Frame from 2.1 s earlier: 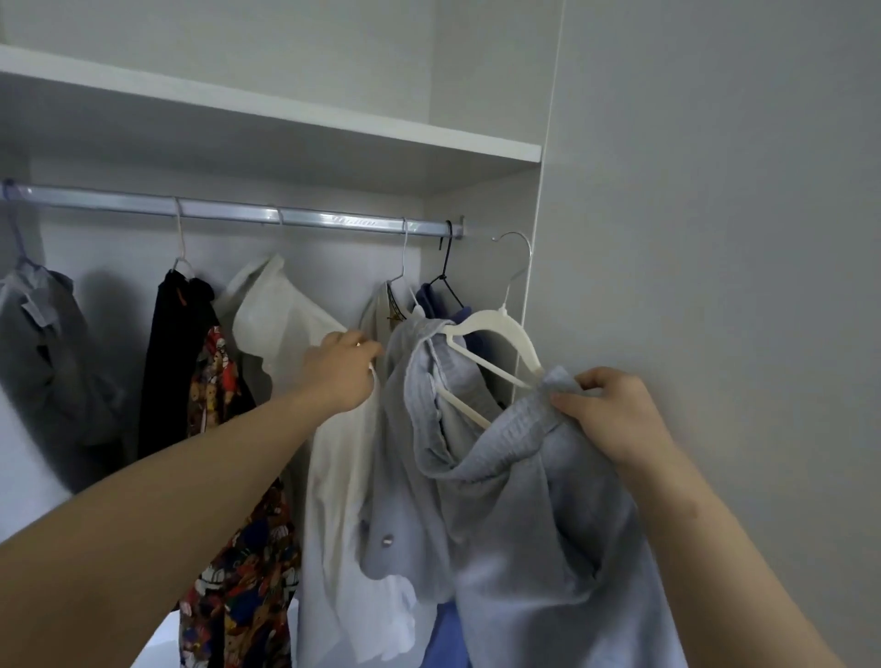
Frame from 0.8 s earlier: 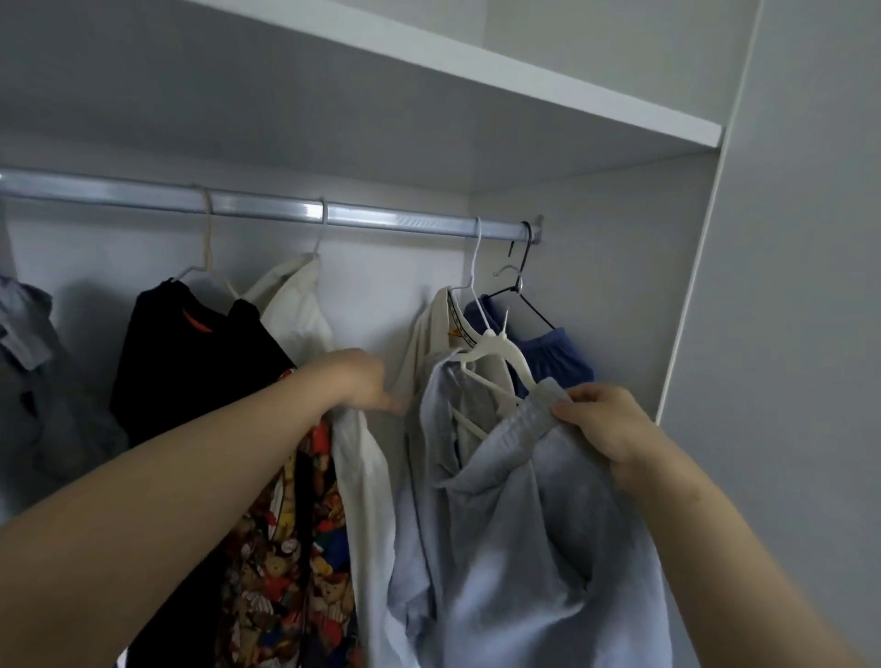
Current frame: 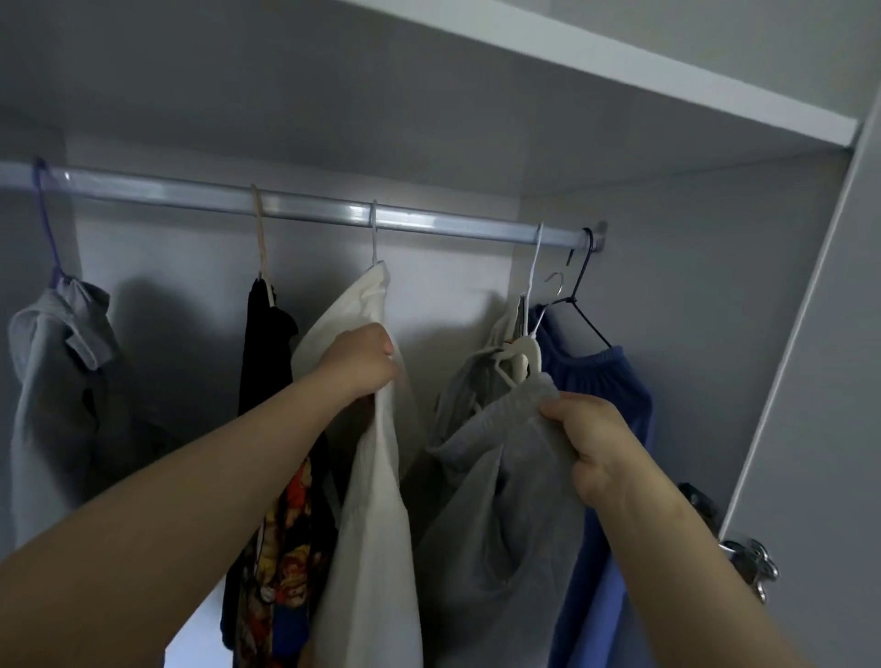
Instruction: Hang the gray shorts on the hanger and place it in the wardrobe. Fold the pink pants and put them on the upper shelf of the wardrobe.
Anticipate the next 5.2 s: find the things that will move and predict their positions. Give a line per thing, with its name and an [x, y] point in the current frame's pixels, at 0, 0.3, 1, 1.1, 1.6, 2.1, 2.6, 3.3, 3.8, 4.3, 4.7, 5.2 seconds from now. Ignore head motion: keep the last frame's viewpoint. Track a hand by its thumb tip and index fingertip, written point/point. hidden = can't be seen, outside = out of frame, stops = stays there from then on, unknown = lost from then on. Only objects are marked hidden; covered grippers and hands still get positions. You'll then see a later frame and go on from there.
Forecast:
gray shorts on a white hanger: [496, 510] [510, 550] [489, 426] [480, 421] [476, 437] [480, 460] [546, 448] hidden hidden hidden hidden hidden
white shirt on a hanger: [369, 482] [379, 490] [384, 472] [382, 467] [388, 466] [402, 505] hidden hidden hidden hidden hidden hidden
left hand: [387, 364]/[392, 352] [397, 361]/[400, 347] [394, 349]/[402, 357] [392, 352]/[401, 358] [406, 362]/[406, 355] [449, 351]/[447, 333] outside unknown
right hand: [534, 407]/[525, 396] [506, 444]/[503, 430] [500, 301]/[495, 296] [487, 304]/[483, 301] [490, 324]/[490, 323] [510, 350]/[517, 342] outside unknown

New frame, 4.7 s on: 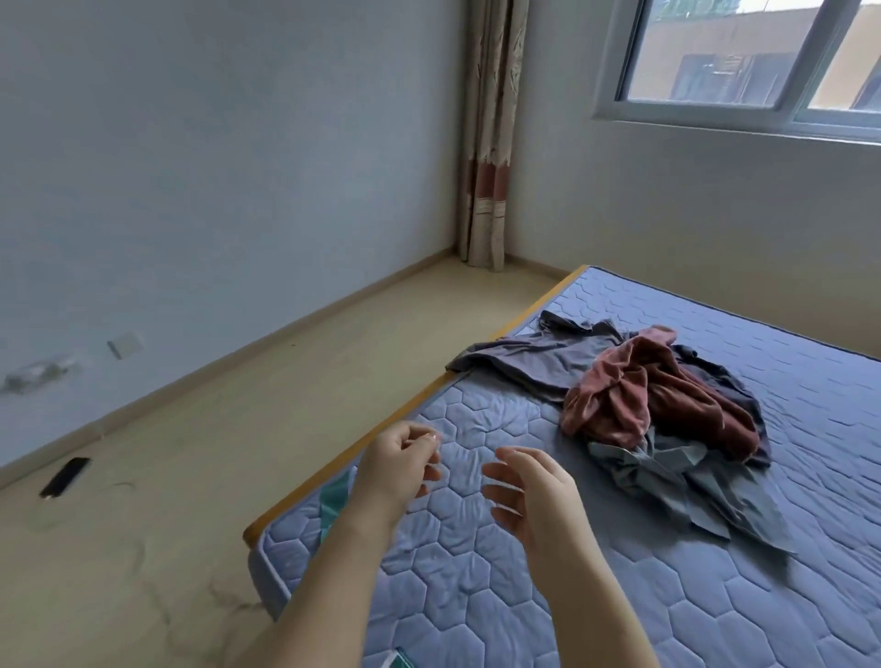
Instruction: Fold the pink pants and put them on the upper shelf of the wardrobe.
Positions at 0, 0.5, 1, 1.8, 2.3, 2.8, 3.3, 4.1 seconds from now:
left hand: [432, 430]/[444, 440] [211, 424]/[214, 429] outside/[3, 365] [187, 212]/[192, 215] [329, 206]/[329, 206] [433, 229]/[430, 228] [536, 250]/[534, 248] [607, 342]/[626, 354]
right hand: [498, 450]/[487, 449] [289, 437]/[279, 439] [42, 373]/[29, 374] [210, 218]/[207, 217] [343, 217]/[341, 215] [437, 238]/[433, 235] [537, 265]/[535, 260] [587, 346]/[590, 339]

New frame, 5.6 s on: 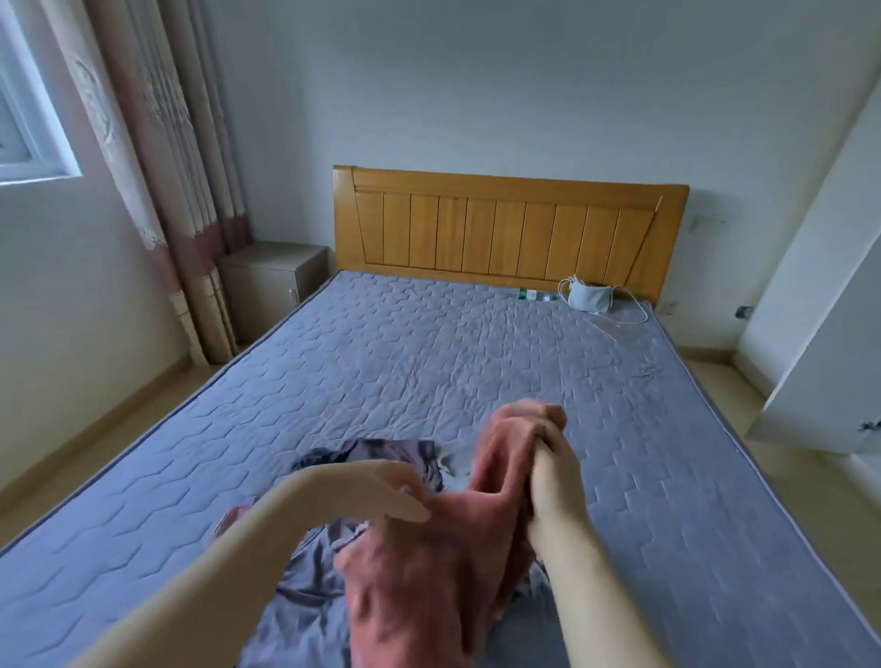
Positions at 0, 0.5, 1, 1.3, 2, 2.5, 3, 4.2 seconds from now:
pink fleece pants: [440, 558] [424, 586] [399, 481] [418, 355] [490, 301] [486, 153] [465, 395] [433, 449]
left hand: [433, 520]/[427, 506] [438, 491]/[448, 471] [440, 304]/[432, 285] [475, 144]/[466, 104] [407, 73]/[412, 54] outside [368, 245]/[386, 184] [337, 233]/[333, 223]
right hand: [511, 429]/[502, 424] [507, 467]/[504, 477] [445, 296]/[455, 292] [511, 117]/[504, 116] outside outside [634, 150]/[635, 160] [598, 244]/[595, 238]

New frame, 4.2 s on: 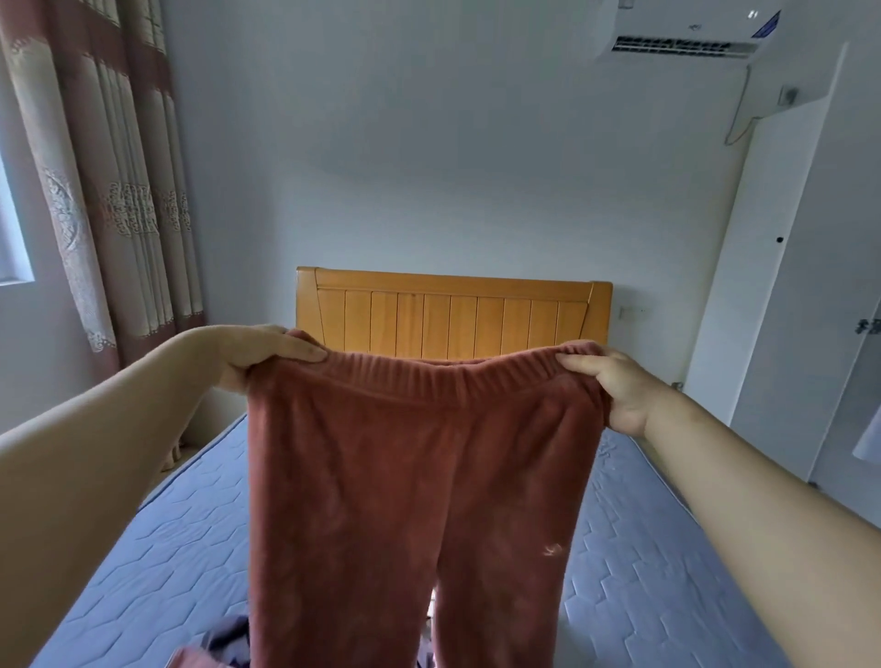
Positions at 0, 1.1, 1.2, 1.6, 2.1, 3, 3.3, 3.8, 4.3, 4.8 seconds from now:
pink fleece pants: [427, 551] [452, 530] [452, 522] [438, 505] [469, 490] [664, 390] [716, 464] [712, 499] [813, 339] outside
left hand: [331, 351]/[325, 341] [469, 345]/[433, 288] [462, 337]/[429, 287] [426, 288]/[412, 255] [461, 296]/[468, 290] [590, 30]/[607, 47] [654, 133]/[655, 165] [681, 314]/[674, 304] [745, 207]/[740, 193] [715, 564]/[692, 541]
right hand: [550, 358]/[547, 353] [500, 303]/[459, 329] [488, 312]/[471, 318] [479, 344]/[505, 326] [507, 330]/[504, 318] outside [863, 135]/[823, 174] [822, 317]/[825, 323] outside outside

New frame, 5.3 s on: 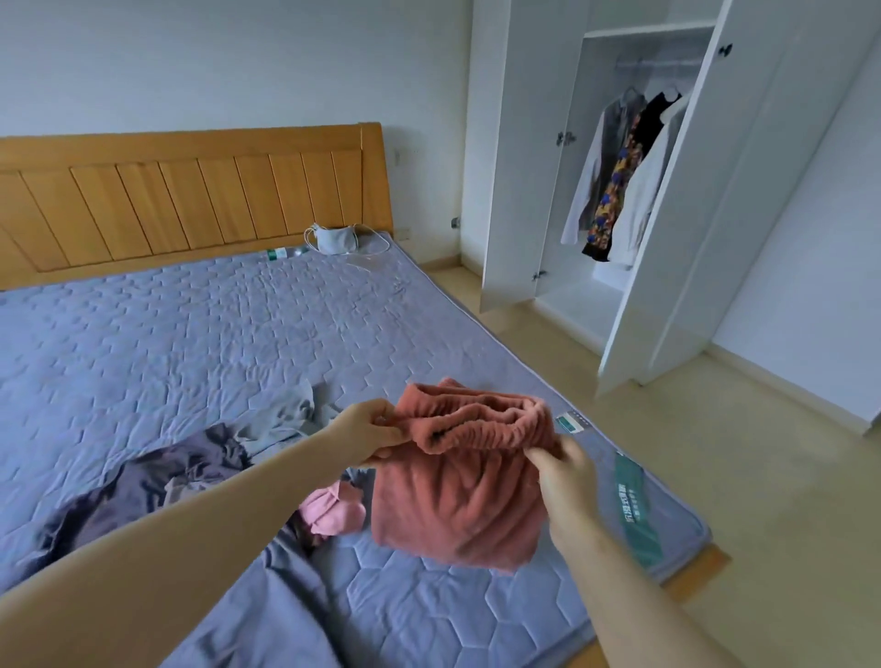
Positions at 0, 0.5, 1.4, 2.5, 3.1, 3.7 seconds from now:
pink fleece pants: [461, 489] [469, 474] [455, 420] [450, 465] [452, 492] [456, 488]
left hand: [405, 436]/[396, 428] [419, 417]/[419, 414] [424, 356]/[400, 340] [408, 535]/[426, 505] [404, 556]/[406, 555] [417, 470]/[421, 463]
right hand: [521, 444]/[524, 442] [507, 421]/[510, 420] [483, 355]/[496, 347] [474, 550]/[463, 515] [480, 560]/[477, 559] [489, 486]/[489, 482]

